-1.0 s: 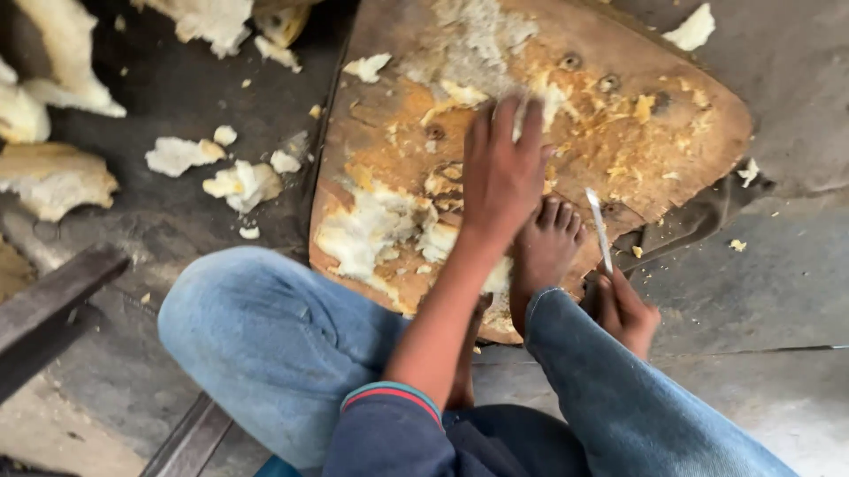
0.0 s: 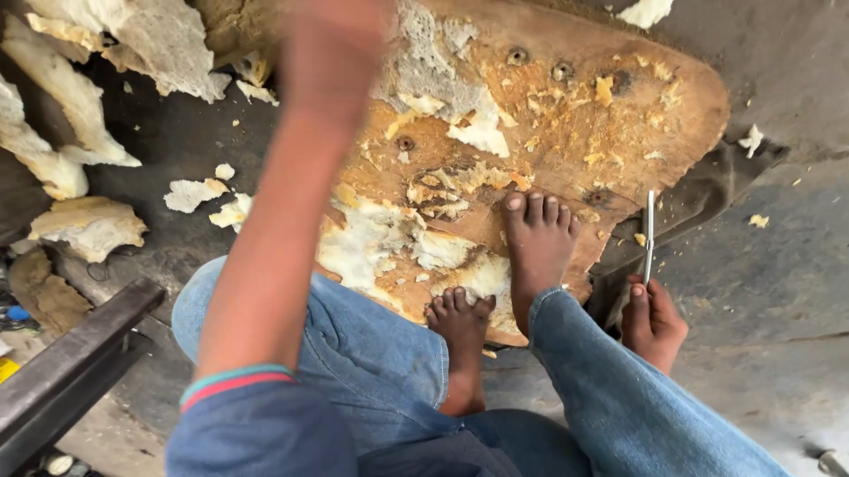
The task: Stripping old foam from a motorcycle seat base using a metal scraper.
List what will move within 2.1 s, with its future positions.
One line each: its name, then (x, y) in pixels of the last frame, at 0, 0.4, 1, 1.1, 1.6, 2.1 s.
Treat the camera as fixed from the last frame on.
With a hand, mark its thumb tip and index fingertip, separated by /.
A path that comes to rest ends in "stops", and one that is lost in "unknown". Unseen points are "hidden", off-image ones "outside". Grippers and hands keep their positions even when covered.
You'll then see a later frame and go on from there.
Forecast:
metal scraper: (649, 241) (649, 237) (641, 237) (642, 236) (664, 258) (652, 243)
white foam scrap: (480, 130) (506, 129) (469, 108) (468, 113) (460, 156) hidden
left hand: (410, 32)/(421, 21) (488, 151)/(541, 114) (465, 123)/(489, 100) (463, 120)/(489, 100) (477, 114)/(468, 101) (199, 115)/(200, 86)
right hand: (637, 287)/(632, 276) (636, 283)/(630, 275) (629, 282)/(622, 276) (630, 281)/(623, 275) (645, 301)/(637, 295) (634, 288)/(627, 286)

